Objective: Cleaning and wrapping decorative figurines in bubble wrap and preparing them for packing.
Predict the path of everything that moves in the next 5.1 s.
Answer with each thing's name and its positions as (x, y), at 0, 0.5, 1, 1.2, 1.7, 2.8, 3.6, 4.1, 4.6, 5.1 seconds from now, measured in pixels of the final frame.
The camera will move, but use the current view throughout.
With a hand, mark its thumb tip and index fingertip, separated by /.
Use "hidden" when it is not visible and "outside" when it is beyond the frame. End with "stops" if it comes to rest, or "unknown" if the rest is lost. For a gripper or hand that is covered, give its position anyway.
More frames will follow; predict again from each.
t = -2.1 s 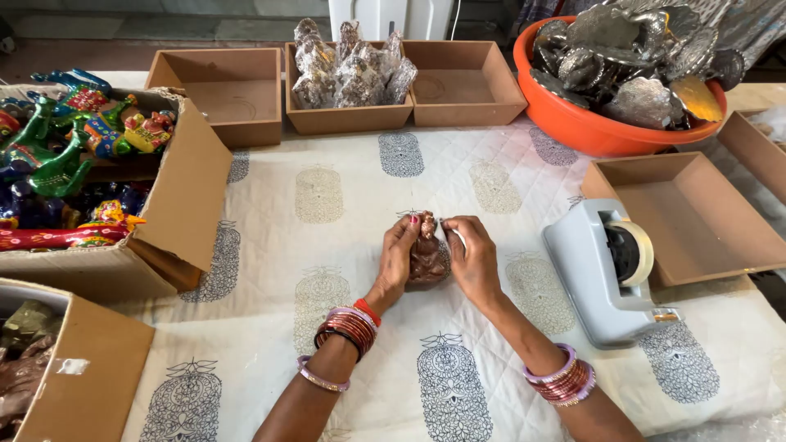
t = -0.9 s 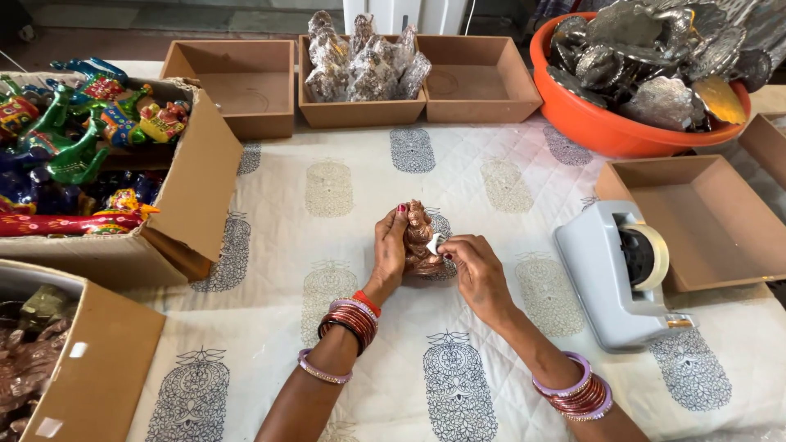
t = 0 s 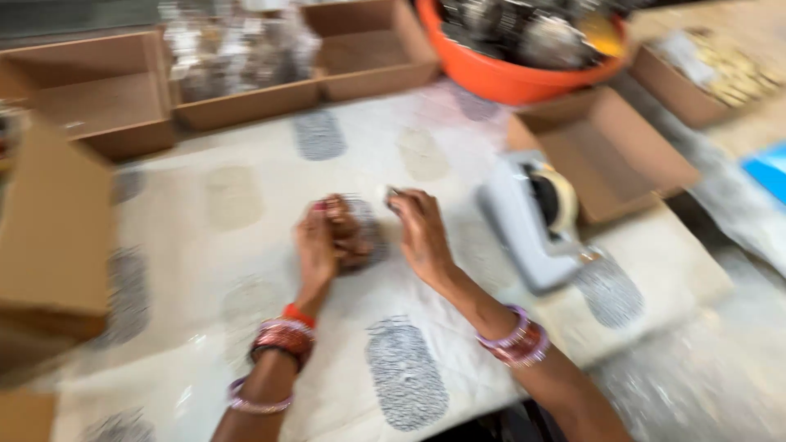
small white cloth: (394, 196) (449, 193) stops
clear bubble wrap sheet: hidden hidden outside outside outside outside (673, 206) (375, 179) (335, 183) (343, 198)
left hand: (319, 204)/(342, 212) (310, 218)/(309, 209) (676, 336)/(682, 328) (767, 428)/(785, 413) (720, 378)/(730, 375) (671, 383)/(667, 382) (587, 220)/(610, 172) (286, 168)/(289, 158) (240, 170)/(251, 168) (263, 200)/(286, 178)
right hand: (403, 218)/(390, 200) (557, 263)/(557, 253) outside outside outside outside (757, 139)/(711, 168) (414, 126)/(414, 130) (382, 105)/(385, 105) (397, 120)/(393, 130)

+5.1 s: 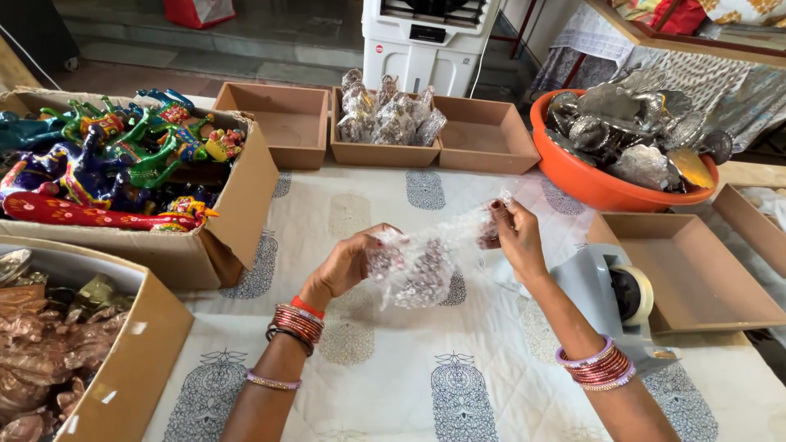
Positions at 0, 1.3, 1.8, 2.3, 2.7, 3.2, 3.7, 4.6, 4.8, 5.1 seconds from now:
clear bubble wrap sheet: (430, 255) (421, 313) (428, 327) (431, 339) (427, 338) (435, 345) (430, 356) (454, 344) (458, 347) (452, 350)
left hand: (375, 238)/(396, 226) (423, 237)/(423, 241) (447, 274)/(446, 261) (445, 260)/(453, 264) (465, 282)/(459, 262) (473, 308)/(465, 278) (478, 307)/(477, 305) (457, 272)/(463, 276) (458, 276)/(463, 278) (460, 278)/(465, 286)
right hand: (493, 205)/(486, 212) (458, 282)/(450, 241) (480, 272)/(474, 251) (490, 291)/(474, 283) (483, 308)/(472, 285) (483, 309)/(475, 288) (484, 321)/(472, 294) (501, 298)/(500, 274) (499, 295)/(498, 266) (485, 299)/(473, 283)

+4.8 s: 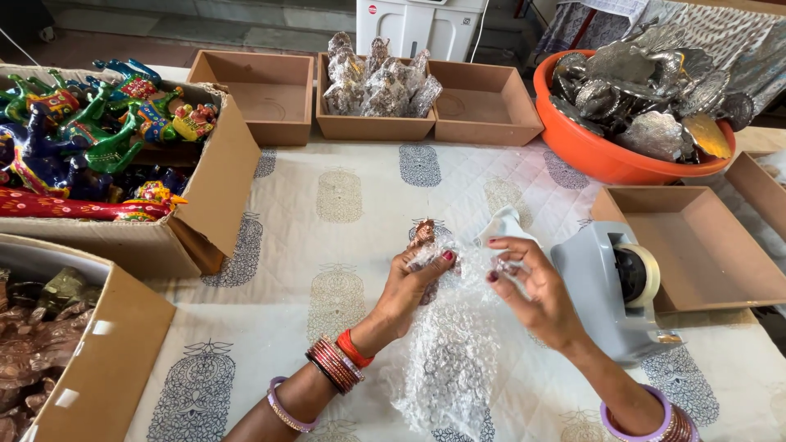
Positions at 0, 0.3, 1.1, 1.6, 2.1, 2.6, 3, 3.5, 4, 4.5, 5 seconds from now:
clear bubble wrap sheet: (448, 335) (443, 339) (437, 340) (438, 325) (447, 295) (449, 297) (475, 298) (423, 392) (457, 382) (469, 383) (478, 350)
left hand: (448, 260)/(454, 261) (451, 262)/(457, 270) (450, 263)/(452, 276) (420, 251)/(431, 239) (383, 247)/(396, 241) (488, 367)/(487, 353) (456, 312)/(473, 300) (458, 304)/(462, 303) (465, 306)/(455, 303) (466, 303)/(455, 303) (434, 268)/(433, 280)
right hand: (493, 280)/(492, 249) (478, 284)/(464, 268) (478, 289)/(475, 282) (468, 320)/(473, 257) (488, 284)/(478, 282) (484, 281)/(474, 280) (510, 289)/(505, 274) (475, 394)/(508, 338) (504, 322)/(503, 284) (505, 312)/(498, 297) (518, 287)/(510, 274)

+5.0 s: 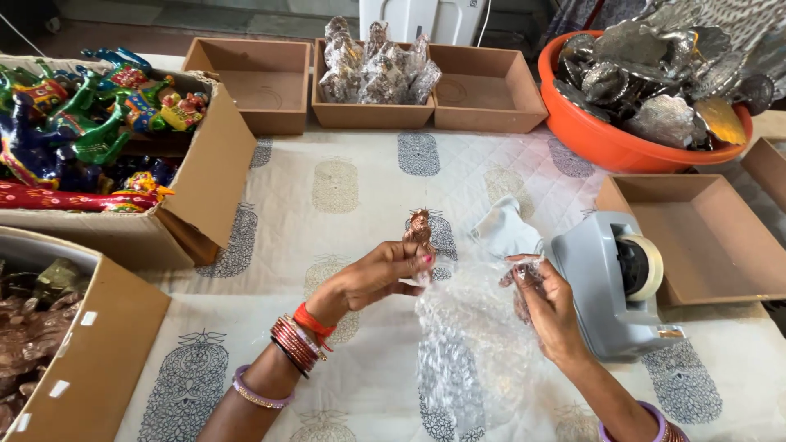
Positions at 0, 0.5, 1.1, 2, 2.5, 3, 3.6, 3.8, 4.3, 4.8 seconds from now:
copper-colored seated figurine: (418, 230) (418, 230) (418, 230) (418, 230) (418, 230) (418, 230) (419, 235) (422, 236) (411, 234) (435, 254)
clear bubble wrap sheet: (473, 341) (464, 323) (425, 278) (411, 245) (415, 261) (419, 264) (429, 248) (433, 250) (433, 251) (447, 271)
left hand: (428, 258)/(428, 271) (423, 235)/(421, 247) (374, 189)/(373, 198) (368, 185)/(359, 184) (382, 220)/(378, 215) (392, 193)/(379, 175) (413, 251)/(415, 191) (418, 266)/(411, 206) (418, 268)/(403, 207) (436, 292)/(434, 217)
right hand: (516, 277)/(508, 264) (520, 272)/(509, 265) (484, 214)/(478, 210) (446, 190)/(446, 189) (433, 211)/(446, 198) (446, 206)/(450, 203) (443, 218)/(451, 200) (448, 216)/(455, 200) (496, 214)/(499, 198) (451, 352)/(456, 291)

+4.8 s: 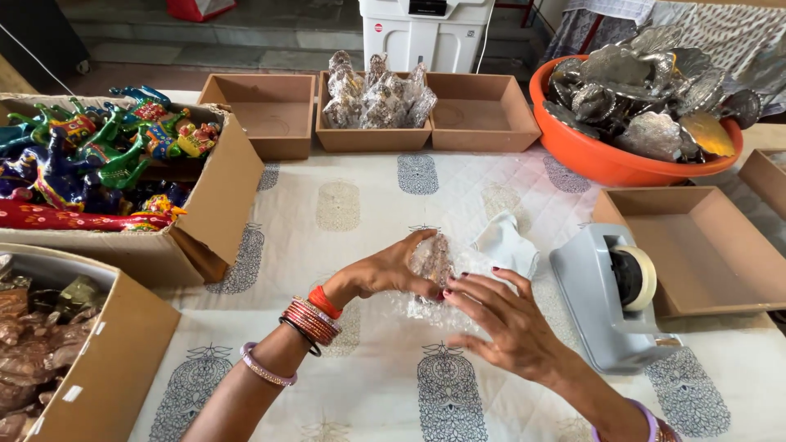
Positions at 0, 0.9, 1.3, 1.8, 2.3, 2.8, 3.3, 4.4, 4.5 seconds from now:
copper-colored seated figurine: (431, 264) (436, 293) (438, 285) (441, 283) (461, 299) (462, 294) (442, 305) (420, 275) (427, 292)
clear bubble wrap sheet: (445, 281) (433, 303) (434, 295) (438, 284) (440, 320) (465, 299) (443, 294) (424, 265) (429, 272)
left hand: (434, 301)/(432, 231) (444, 304)/(437, 261) (441, 304)/(430, 256) (441, 317)/(422, 243) (421, 330)/(443, 261) (458, 311)/(469, 293) (430, 303)/(450, 251) (405, 285)/(397, 268) (415, 294)/(401, 269)
right hand: (450, 360)/(451, 298) (448, 323)/(461, 315) (456, 322)/(466, 305) (465, 297)/(459, 284) (476, 302)/(467, 283) (463, 298)/(458, 283) (453, 310)/(446, 296) (444, 320)/(438, 301) (441, 314)/(437, 298)

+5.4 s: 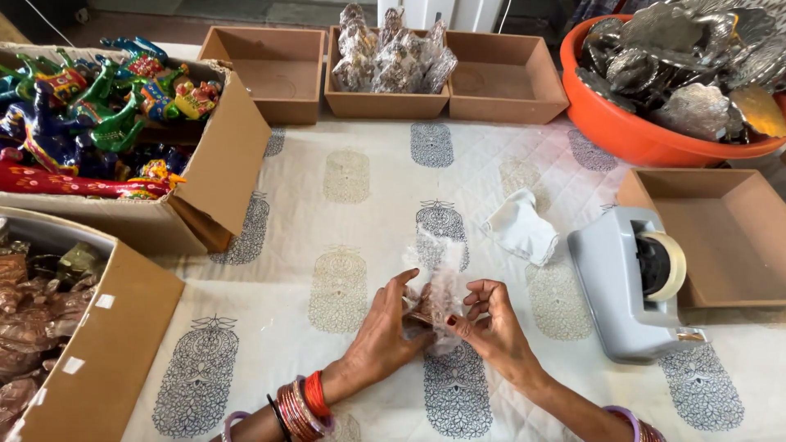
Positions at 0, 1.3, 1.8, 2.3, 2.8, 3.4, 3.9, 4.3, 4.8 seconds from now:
copper-colored seated figurine: (432, 307) (424, 302) (424, 296) (427, 300) (431, 302) (427, 304) (424, 304) (422, 302) (424, 290)
left hand: (429, 339)/(412, 267) (394, 299)/(407, 269) (404, 308)/(412, 260) (390, 314)/(402, 261) (410, 310)/(410, 255) (402, 310)/(381, 246) (392, 327)/(405, 274) (416, 317)/(423, 264) (416, 335)/(426, 306)
right hand: (451, 322)/(468, 288) (471, 309)/(494, 275) (435, 335)/(428, 304) (462, 335)/(440, 317) (432, 383)/(442, 340) (440, 351)/(437, 316) (437, 342)/(433, 323) (428, 376)/(427, 345) (485, 326)/(502, 309)

